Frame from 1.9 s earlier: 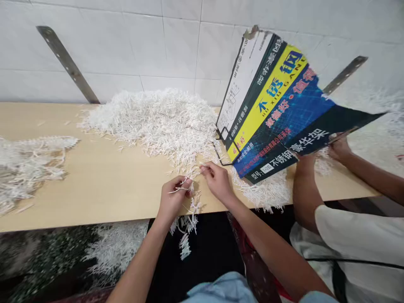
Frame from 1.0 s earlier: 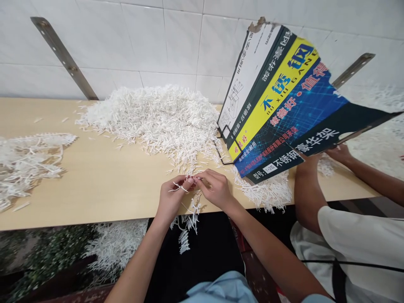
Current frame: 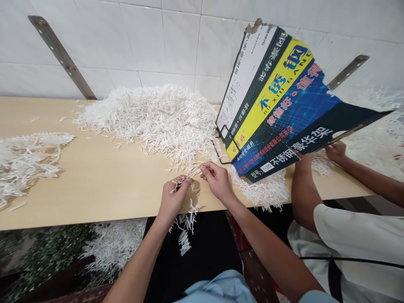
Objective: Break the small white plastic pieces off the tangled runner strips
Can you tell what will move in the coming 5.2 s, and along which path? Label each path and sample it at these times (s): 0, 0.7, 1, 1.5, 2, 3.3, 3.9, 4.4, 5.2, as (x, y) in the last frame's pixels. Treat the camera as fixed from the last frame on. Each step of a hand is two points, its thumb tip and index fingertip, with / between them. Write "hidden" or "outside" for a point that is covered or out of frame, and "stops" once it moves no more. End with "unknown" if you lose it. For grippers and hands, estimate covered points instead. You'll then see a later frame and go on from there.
white plastic runner strip: (187, 214) (183, 221) (183, 220) (174, 245) (188, 249) (196, 253) (179, 240) (195, 232) (207, 229)
left hand: (192, 178)/(194, 184) (171, 173)/(179, 179) (172, 182)/(178, 188) (161, 208)/(172, 209) (194, 246)/(189, 213) (164, 264)/(163, 270) (148, 237)/(162, 208) (172, 233)/(173, 244) (190, 220)/(190, 215)
right hand: (201, 167)/(199, 170) (189, 209)/(190, 210) (199, 207)/(198, 212) (211, 224)/(202, 223) (189, 237)/(187, 253) (252, 221)/(249, 225) (188, 242)/(189, 262) (187, 227)/(184, 218) (201, 218)/(198, 198)

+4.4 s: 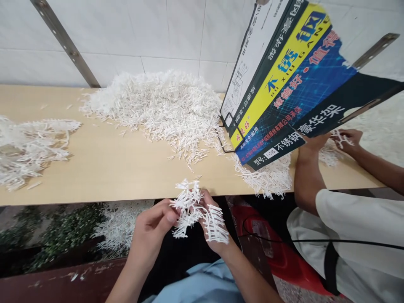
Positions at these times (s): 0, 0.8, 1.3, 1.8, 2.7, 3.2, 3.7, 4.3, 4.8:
white plastic runner strip: (196, 210) (207, 208) (208, 210) (232, 230) (201, 189) (200, 189) (185, 177) (186, 188) (195, 186)
left hand: (175, 209)/(175, 220) (191, 198)/(191, 195) (190, 191)/(195, 195) (184, 201)/(181, 212) (195, 175)/(197, 178) (191, 176)/(188, 180) (172, 163)/(169, 168) (179, 167)/(180, 169) (183, 168)/(180, 160)
right hand: (188, 206)/(186, 198) (203, 199)/(200, 181) (195, 200)/(191, 188) (210, 196)/(216, 209) (197, 171)/(198, 175) (190, 181)/(197, 187) (200, 169)/(201, 161) (191, 183)/(188, 172) (248, 161)/(222, 177)

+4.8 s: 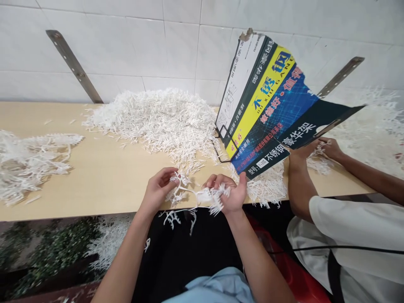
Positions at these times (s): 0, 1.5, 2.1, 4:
left hand: (181, 179)/(178, 172) (182, 175)/(180, 185) (181, 175)/(179, 185) (181, 177)/(177, 187)
right hand: (242, 171)/(218, 188) (184, 174)/(181, 173) (184, 175)/(183, 176) unknown

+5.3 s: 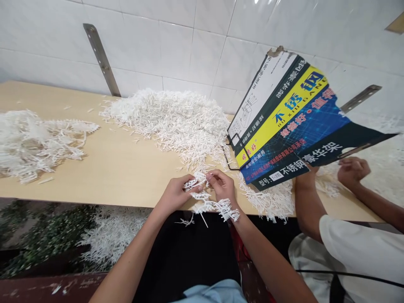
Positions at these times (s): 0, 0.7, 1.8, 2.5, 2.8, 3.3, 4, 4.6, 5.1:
white plastic runner strip: (207, 200) (199, 197) (191, 199) (182, 200) (189, 198) (186, 202) (186, 210) (191, 197) (190, 208)
left hand: (200, 186)/(197, 183) (193, 178)/(187, 166) (200, 185)/(195, 190) (197, 181)/(190, 185) (198, 184)/(193, 188) (200, 187)/(192, 192) (200, 192)/(195, 193) (190, 176)/(189, 180) (196, 179)/(189, 189)
right hand: (204, 175)/(203, 178) (199, 179)/(200, 182) (208, 176)/(209, 183) (210, 182)/(202, 182) (195, 176)/(198, 181) (200, 173)/(196, 173) (199, 187)/(195, 183) (206, 173)/(200, 168) (196, 174)/(193, 165)

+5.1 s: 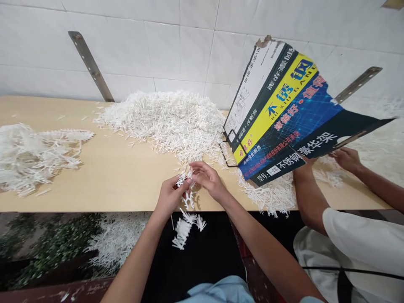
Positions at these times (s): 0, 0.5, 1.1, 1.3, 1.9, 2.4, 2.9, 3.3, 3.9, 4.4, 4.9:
white plastic runner strip: (187, 210) (179, 212) (173, 214) (169, 217) (192, 212) (194, 210) (189, 203) (184, 214) (186, 210) stops
right hand: (192, 175)/(189, 166) (198, 172)/(198, 179) (190, 176)/(188, 180) (209, 164)/(204, 170) (209, 165)/(205, 170) (199, 172)/(198, 177) (196, 172)/(193, 167) (204, 166)/(201, 165) (198, 161)/(191, 161) (202, 154)/(201, 155) (201, 162)/(200, 150)

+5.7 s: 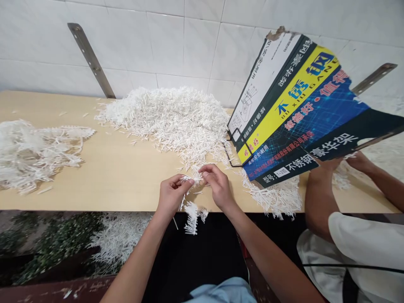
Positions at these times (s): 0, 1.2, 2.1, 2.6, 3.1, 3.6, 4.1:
white plastic runner strip: (191, 206) (185, 223) (203, 208) (200, 206) (199, 209) (199, 213) (198, 209)
left hand: (194, 180)/(188, 187) (201, 190)/(195, 199) (203, 187)/(201, 194) (198, 183)/(195, 192) (198, 184)/(196, 191) (203, 184)/(199, 191) (197, 178)/(195, 183)
right hand: (204, 171)/(201, 172) (220, 166)/(215, 173) (208, 176)/(208, 183) (197, 182)/(195, 181) (209, 170)/(206, 168) (201, 178)/(203, 183) (198, 181)/(195, 179)

